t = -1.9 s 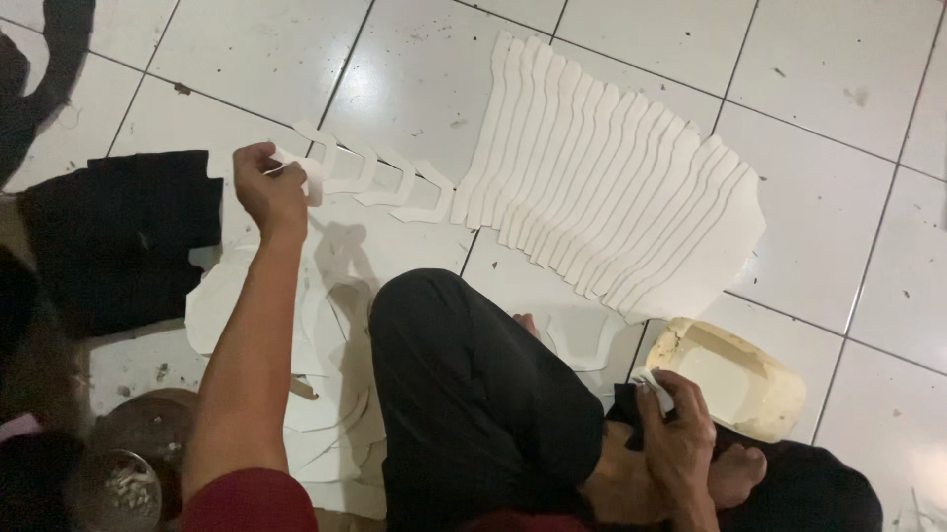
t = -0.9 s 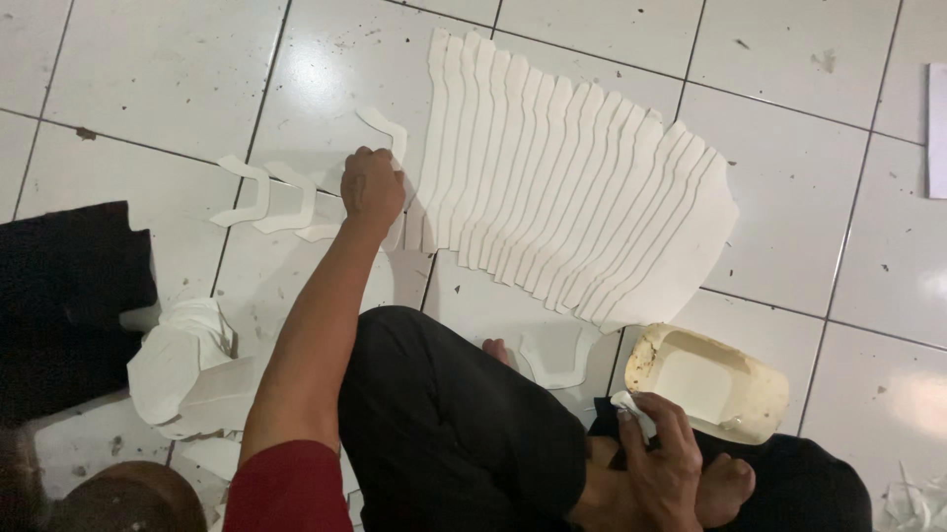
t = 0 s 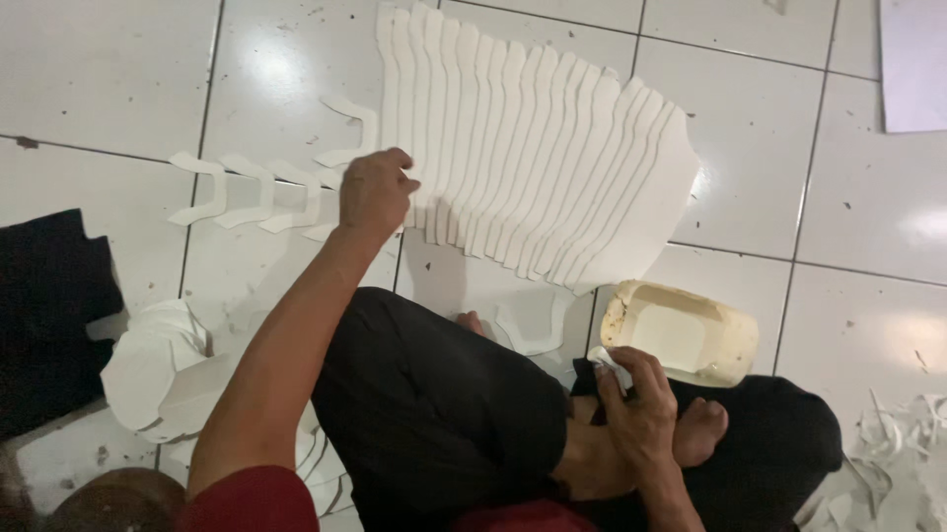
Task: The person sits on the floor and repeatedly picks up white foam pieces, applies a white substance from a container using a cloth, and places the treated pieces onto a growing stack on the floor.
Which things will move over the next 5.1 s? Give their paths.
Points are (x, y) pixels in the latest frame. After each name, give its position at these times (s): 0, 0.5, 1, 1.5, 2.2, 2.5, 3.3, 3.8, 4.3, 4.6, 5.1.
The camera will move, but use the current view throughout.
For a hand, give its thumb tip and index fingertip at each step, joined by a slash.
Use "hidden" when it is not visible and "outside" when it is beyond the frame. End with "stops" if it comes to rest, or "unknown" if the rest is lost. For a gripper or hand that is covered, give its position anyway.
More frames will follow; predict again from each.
small folded white cloth: (608, 365) (639, 358) (641, 365) (655, 372) (677, 332) (664, 332) (715, 405) (676, 414) (676, 413) (711, 357) (657, 328)
U-shaped white foam piece: (536, 346) (560, 359) (562, 327) (567, 347) (639, 375) (628, 370) (671, 357) (686, 377) (670, 365) (653, 373) (652, 367)
left hand: (411, 184)/(408, 168) (552, 351)/(543, 328) (546, 336)/(542, 337) (564, 362)/(559, 350) (600, 400)/(622, 384) (615, 393)/(616, 380) (648, 373)/(660, 340) (655, 393)/(678, 360) (642, 386)/(660, 349) (637, 377)/(647, 347) (635, 364)/(646, 341)
right hand: (608, 370)/(610, 355) (636, 356)/(642, 347) (629, 366)/(637, 355) (646, 374)/(647, 360) (676, 337)/(679, 325) (670, 336)/(667, 327) (696, 407)/(710, 385) (672, 414)/(678, 400) (667, 406)/(675, 395) (699, 354)/(710, 344) (663, 336)/(662, 326)

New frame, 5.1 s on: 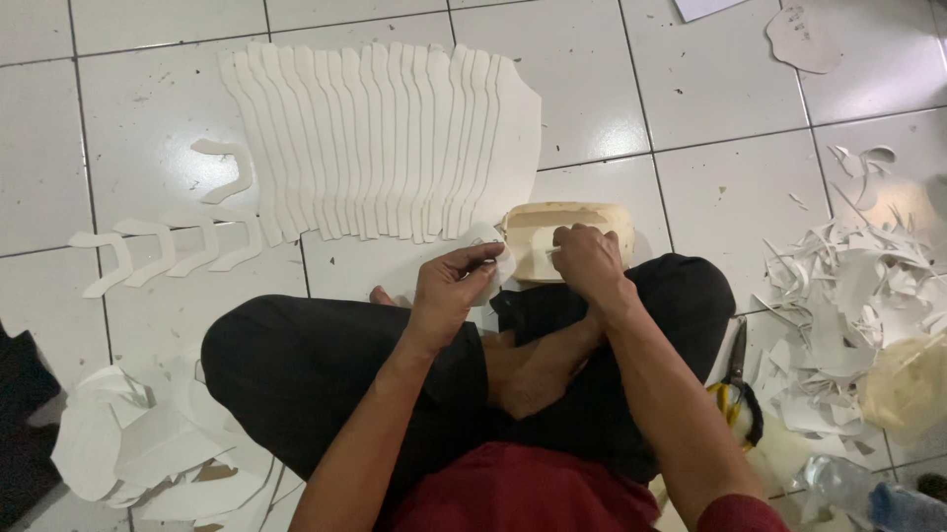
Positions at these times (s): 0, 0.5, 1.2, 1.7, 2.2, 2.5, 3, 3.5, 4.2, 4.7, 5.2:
small folded white cloth: (553, 251) (536, 279) (545, 264) (551, 255) (549, 263) (538, 274) (545, 255) (547, 256) (527, 274) (536, 272) (556, 247)
right hand: (559, 256)/(558, 248) (526, 280)/(526, 264) (536, 264)/(540, 250) (557, 258)/(552, 251) (542, 265)/(545, 247) (531, 272)/(530, 260) (535, 258)/(540, 247) (555, 261)/(554, 252) (523, 274)/(522, 262) (530, 269)/(529, 261) (554, 252)/(556, 242)

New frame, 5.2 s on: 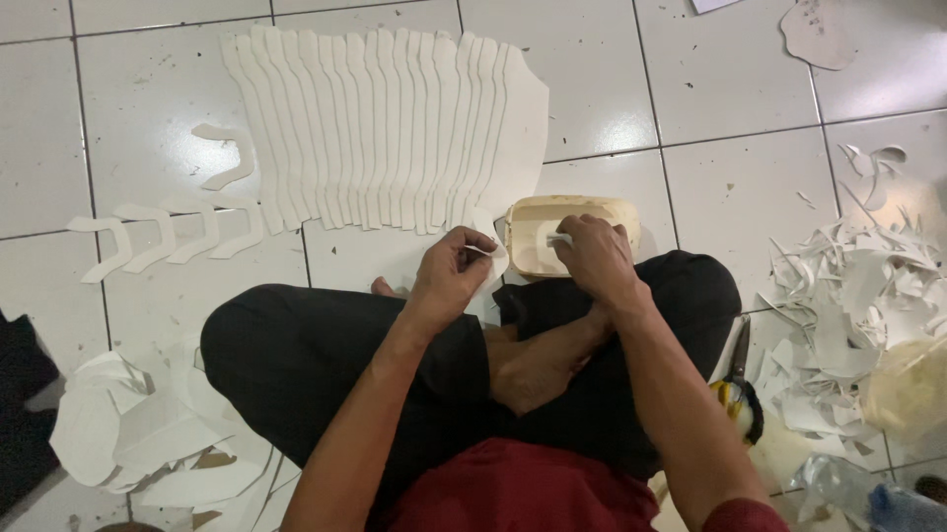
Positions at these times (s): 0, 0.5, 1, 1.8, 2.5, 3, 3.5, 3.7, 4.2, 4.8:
small folded white cloth: (559, 239) (562, 233) (534, 267) (555, 255) (537, 285) (553, 253) (540, 279) (547, 274) (555, 262) (553, 261)
U-shaped white foam piece: (493, 253) (495, 254) (511, 257) (515, 264) (515, 261) (499, 276) (263, 188) (190, 168) (178, 144) (193, 152)
left hand: (483, 265)/(491, 251) (491, 258)/(500, 240) (504, 265)/(514, 235) (506, 279)/(516, 235) (508, 280)/(518, 232) (493, 295)/(499, 254) (269, 202)/(265, 166) (180, 180)/(169, 146) (148, 161)/(131, 135) (198, 182)/(198, 177)
right hand: (558, 244)/(559, 235) (554, 237)/(561, 224) (528, 267)/(527, 256) (548, 252)/(552, 243) (526, 282)/(528, 271) (543, 253)/(552, 241) (534, 282)/(536, 272) (542, 278)/(546, 264) (549, 259)/(557, 253) (550, 257)/(558, 252)

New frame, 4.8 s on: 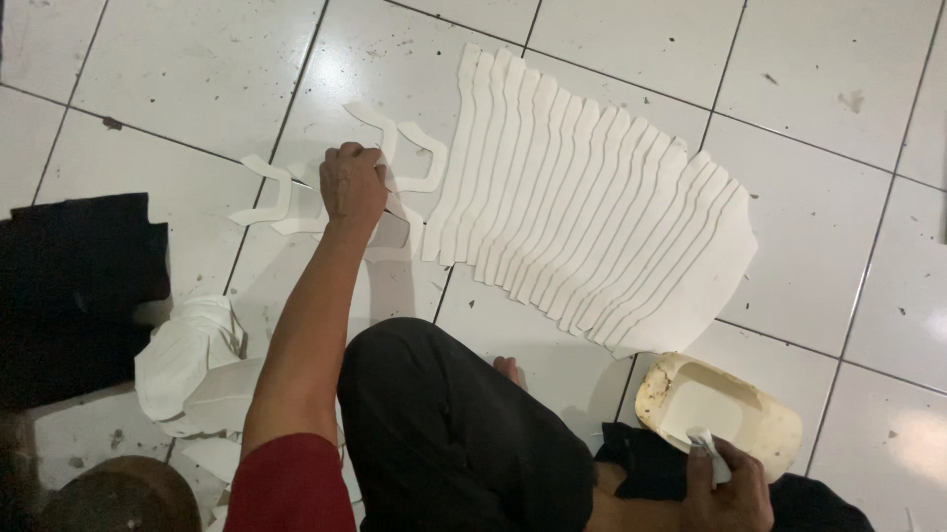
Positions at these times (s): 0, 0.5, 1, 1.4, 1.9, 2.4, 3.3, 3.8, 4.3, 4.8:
small folded white cloth: (707, 449) (709, 451) (708, 449) (711, 450) (712, 447) (720, 456) (714, 458) (722, 462) stops
U-shaped white foam piece: hidden hidden hidden hidden hidden hidden hidden hidden (311, 330) (428, 361)
left hand: (375, 167)/(377, 161) (368, 156)/(362, 139) (351, 182)/(360, 150) (385, 177)/(382, 162) (556, 268)/(528, 279) (474, 303)/(494, 316) (327, 409)/(315, 388) (325, 343)/(318, 322) (311, 329)/(301, 326) (416, 376)/(404, 367)
right hand: (705, 443)/(717, 443) (703, 446)/(715, 444) (704, 445)/(716, 439) (707, 448)/(722, 442) (705, 447)/(719, 439) (716, 449)/(725, 447) (704, 457)/(718, 447) (717, 464)/(723, 450) stops

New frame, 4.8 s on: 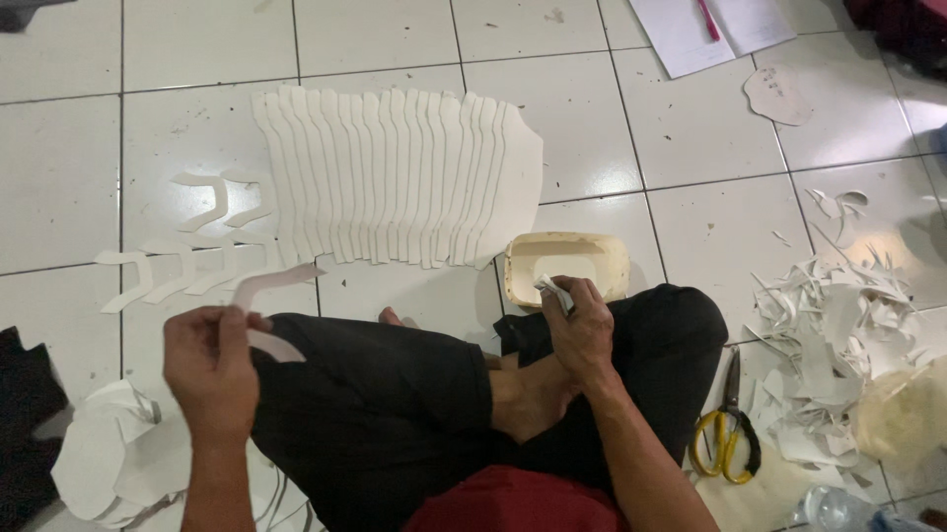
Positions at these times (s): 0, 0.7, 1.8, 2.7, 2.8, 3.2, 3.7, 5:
small folded white cloth: (555, 293) (546, 278) (541, 291) (541, 295) (539, 301) (552, 268) (555, 268) (547, 290)
U-shaped white foam piece: (244, 300) (462, 295) (519, 265) (517, 272) (520, 272) (497, 280) (501, 275) (508, 283)
left hand: (237, 313)/(225, 311) (469, 313)/(468, 302) (517, 293)/(521, 261) (512, 299)/(516, 263) (512, 300)/(516, 262) (496, 288)/(494, 264) (498, 280)/(498, 252) (505, 290)/(504, 258)
right hand: (548, 295)/(554, 284) (545, 281)/(548, 275) (536, 293)/(538, 281) (536, 297)/(537, 285) (532, 301)/(533, 290) (549, 275)/(551, 266) (548, 273)/(553, 262) (537, 287)/(544, 278)

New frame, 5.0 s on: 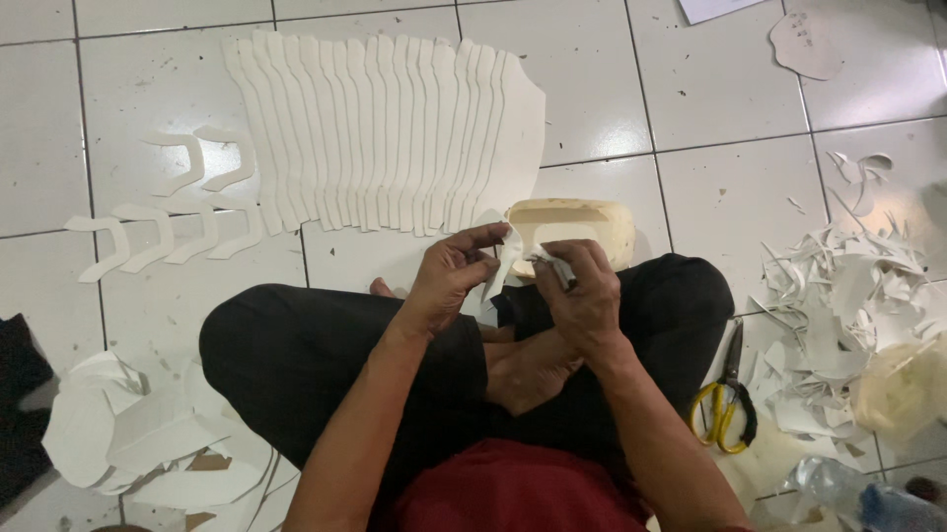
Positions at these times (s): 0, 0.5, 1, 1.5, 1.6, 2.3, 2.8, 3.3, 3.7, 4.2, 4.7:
small folded white cloth: (549, 262) (554, 238) (552, 244) (527, 275) (530, 268) (536, 265) (543, 246) (545, 243) (561, 258) (527, 273) (551, 241)
U-shaped white foam piece: (507, 254) (487, 257) (481, 253) (501, 256) (505, 256) (508, 265) (487, 254) (491, 244) (497, 249) stops
left hand: (504, 262)/(504, 227) (482, 266)/(490, 243) (479, 258)/(490, 241) (495, 259)/(509, 234) (498, 263)/(514, 237) (500, 278)/(514, 239) (487, 265)/(493, 250) (488, 255)/(494, 240) (500, 251)/(507, 228) (503, 256)/(511, 232) (489, 262)/(497, 247)
right hand: (539, 259)/(547, 249) (547, 241)/(551, 230) (554, 247)/(552, 238) (521, 276)/(520, 262) (526, 266)/(522, 253) (525, 266)/(530, 255) (544, 250)/(545, 240) (546, 250)/(546, 240) (552, 259)/(556, 242) (520, 273)/(519, 260) (543, 246)/(548, 231)

